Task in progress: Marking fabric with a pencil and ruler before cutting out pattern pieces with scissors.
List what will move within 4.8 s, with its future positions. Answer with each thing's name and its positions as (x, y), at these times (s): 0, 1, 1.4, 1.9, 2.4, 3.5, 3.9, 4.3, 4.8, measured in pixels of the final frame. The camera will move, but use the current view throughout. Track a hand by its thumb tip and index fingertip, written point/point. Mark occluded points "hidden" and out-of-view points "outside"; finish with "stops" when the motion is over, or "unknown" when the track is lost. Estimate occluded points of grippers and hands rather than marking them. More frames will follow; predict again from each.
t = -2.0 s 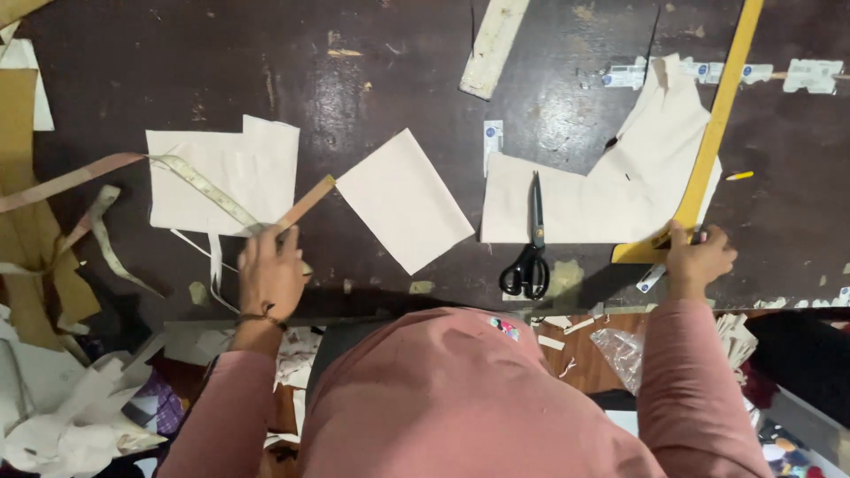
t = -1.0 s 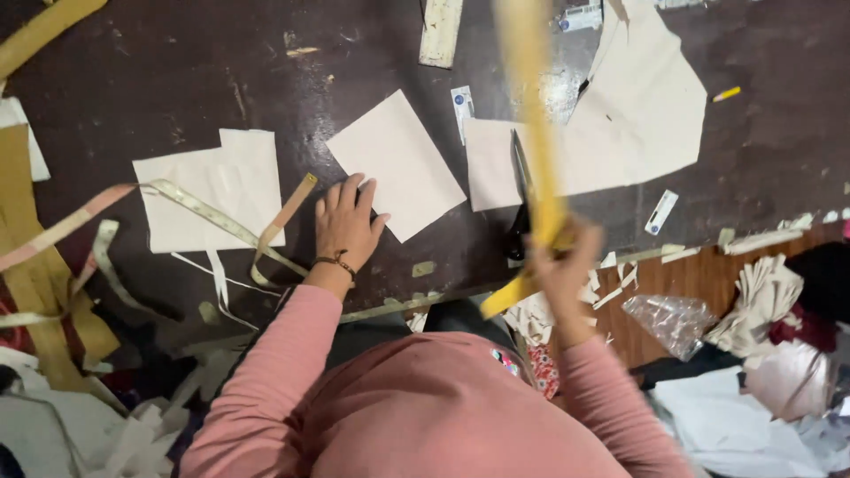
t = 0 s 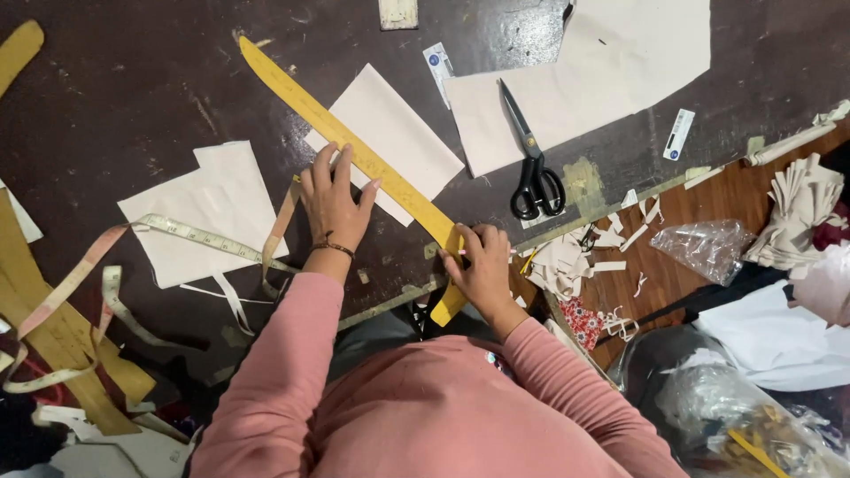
yellow L-shaped ruler: (379, 170) (385, 172) (384, 171) (387, 170) (378, 167) (378, 165) (378, 166) (385, 161) (408, 136)
pink pencil: hidden hidden hidden (485, 227) (414, 160) (407, 173) (477, 220) (479, 212) (492, 197)
left hand: (377, 179)/(348, 148) (382, 182)/(351, 148) (383, 184)/(350, 148) (385, 182)/(351, 148) (383, 184)/(351, 147) (383, 183)/(351, 143) (391, 185)/(354, 145) (395, 175)/(359, 139) (407, 153)/(373, 105)
right hand: (443, 254)/(459, 228) (446, 253)/(459, 229) (446, 254)/(460, 228) (491, 223)/(477, 221) (412, 170)/(408, 157) (419, 190)/(412, 184) (460, 268)/(473, 247) (474, 248)/(477, 232) (489, 227)/(493, 219)

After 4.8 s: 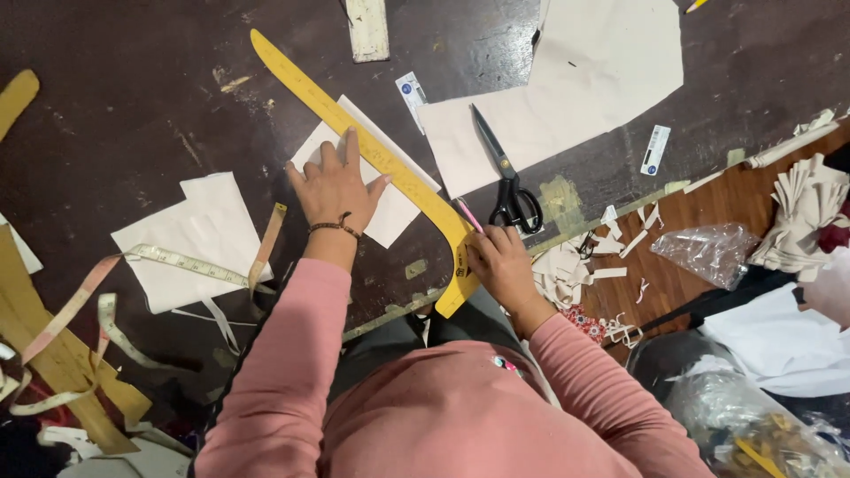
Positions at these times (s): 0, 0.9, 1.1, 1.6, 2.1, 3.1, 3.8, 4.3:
pink pencil: (470, 218) (470, 219) (470, 220) (469, 219) (481, 213) (435, 176) (369, 131) (351, 116)
right hand: (469, 247)/(472, 239) (470, 250)/(475, 240) (470, 249)/(475, 239) (471, 250)/(475, 240) (475, 246)/(480, 236) (457, 196)/(451, 183) (393, 150)/(382, 136) (372, 137)/(363, 125)

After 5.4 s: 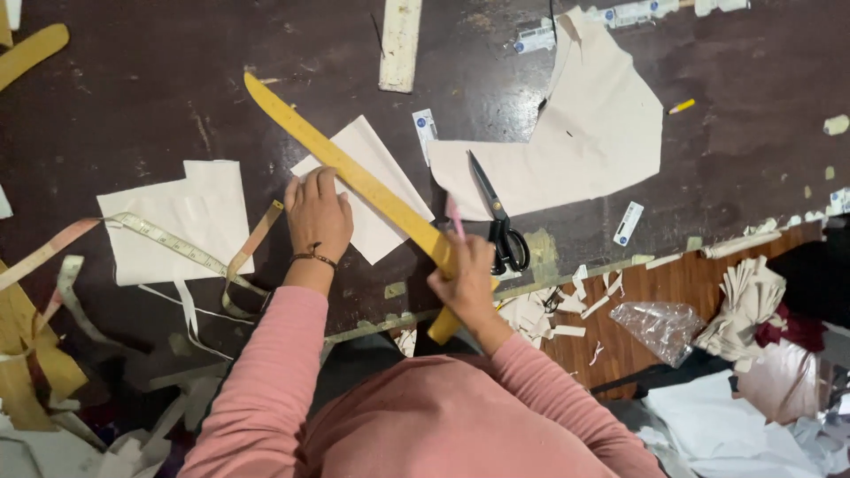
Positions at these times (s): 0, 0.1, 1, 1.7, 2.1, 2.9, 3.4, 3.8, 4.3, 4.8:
yellow L-shaped ruler: (380, 198) (407, 163) (507, 77) stops
black scissors: (497, 210) (497, 210) (491, 233) (429, 290) (422, 285) (422, 283) (422, 284) (410, 272) (400, 254) (385, 237)
pink pencil: (457, 222) (487, 194) (486, 147) stops
left hand: (345, 196)/(332, 171) (343, 198)/(331, 172) (371, 239)/(339, 191) (374, 249)/(338, 191) stops
right hand: (442, 274)/(447, 233) (463, 250)/(472, 212) (500, 278)/(509, 262) (433, 325)/(442, 323) (423, 321)/(437, 321) (419, 319)/(437, 321) (411, 318)/(434, 323) (399, 306)/(429, 313) (390, 290)/(423, 298) (376, 268)/(411, 279)

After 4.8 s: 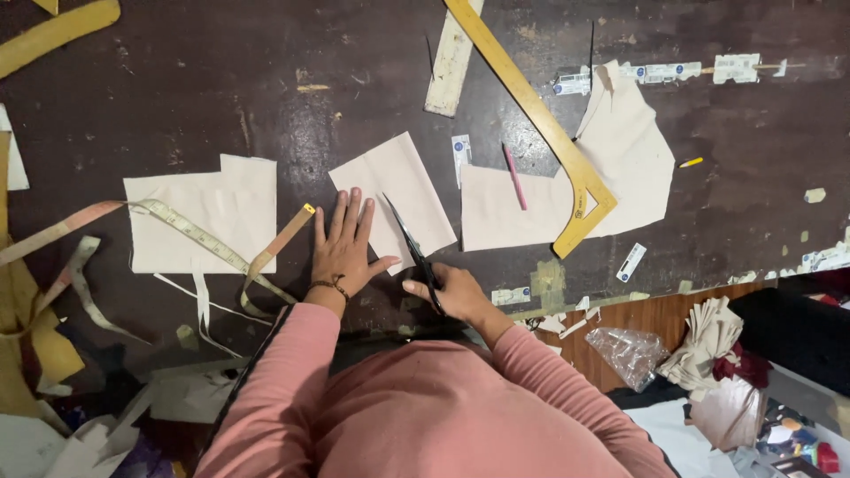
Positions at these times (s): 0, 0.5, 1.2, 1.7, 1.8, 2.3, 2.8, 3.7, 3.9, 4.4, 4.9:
black scissors: (414, 252) (403, 233) (397, 215) (399, 215) (423, 231) (482, 272) (466, 295) (458, 277) (455, 272) (445, 251) (437, 232)
folded rectangular cream fabric: (394, 200) (393, 200) (395, 197) (412, 190) (412, 190) (411, 194) (412, 200) stops
cream fabric strip: hidden hidden hidden (358, 203) (347, 195) (333, 182) stops
left hand: (400, 261)/(371, 200) (399, 260)/(370, 199) (395, 257)/(371, 198) (387, 249)/(360, 189) (369, 241)/(344, 177) (434, 242)/(416, 176) (434, 250)/(427, 191) (436, 252)/(414, 184) (434, 253)/(413, 182) (434, 254)/(408, 180) (433, 253)/(407, 180)
right hand: (402, 281)/(431, 294) (387, 262)/(417, 276) (377, 242)/(406, 258) (388, 249)/(414, 262) (411, 271)/(437, 283) (470, 306)/(492, 311) (452, 326)/(472, 327) (444, 309)/(468, 319) (440, 306)/(467, 315) (429, 285)/(459, 295) (426, 270)/(453, 280)

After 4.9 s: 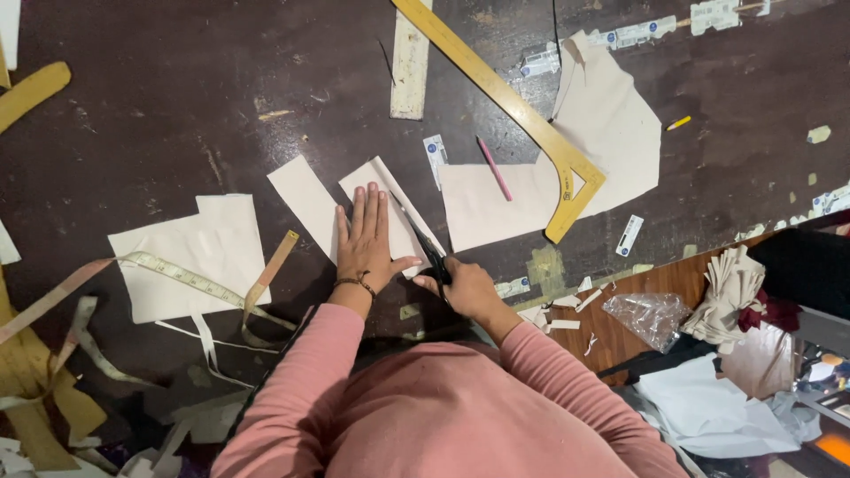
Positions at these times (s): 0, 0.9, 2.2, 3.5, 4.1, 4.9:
black scissors: (422, 240) (411, 215) (432, 148) (548, 30) stops
folded rectangular cream fabric: (392, 216) (392, 218) (394, 220) (386, 212) (392, 217) (371, 204)
narrow cream fabric offcut: hidden hidden (411, 180) (532, 14) stops
left hand: (421, 262)/(384, 193) (422, 264)/(384, 193) (421, 261)/(384, 193) (350, 185)/(350, 182) (366, 205)/(361, 201) (323, 189)/(323, 178)
right hand: (417, 281)/(446, 284) (431, 266)/(435, 259) (434, 199)/(449, 186) (502, 102)/(511, 72) (371, 194)/(376, 198) (387, 225)/(387, 206)

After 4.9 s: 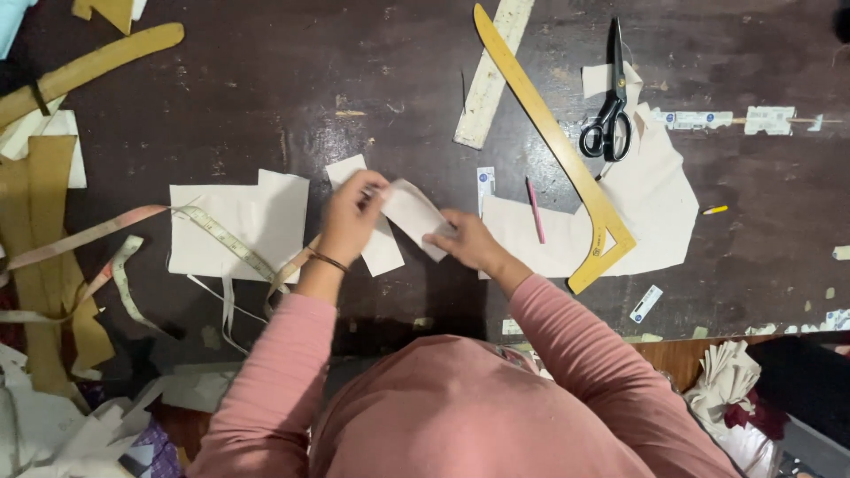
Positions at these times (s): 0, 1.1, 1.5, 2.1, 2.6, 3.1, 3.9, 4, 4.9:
measuring tape: (175, 206) (160, 207) (107, 220) (83, 237) (120, 225) stops
folded rectangular cream fabric: (417, 216) (366, 97) stops
notched cream fabric piece: (239, 228) (239, 228) (239, 228) (363, 252) (371, 248) (371, 247) (372, 249) (372, 248) (358, 241)
thin white fabric scraps: (227, 300) (227, 300) (182, 288) (170, 295) stops
left hand: (384, 193)/(386, 183) (258, 267)/(257, 248) (261, 300)/(257, 293) (95, 294)/(69, 258) (322, 237)/(326, 221) (320, 220)/(316, 219) (315, 219)/(310, 214) (329, 239)/(328, 227) (382, 282)/(353, 208)
right hand: (428, 240)/(431, 221) (296, 236)/(300, 231) (266, 286)/(272, 279) (401, 302)/(392, 292) (408, 300)/(406, 296) (427, 234)/(428, 230) (428, 230)/(429, 223) (426, 232)/(425, 228) (596, 133)/(620, 133)

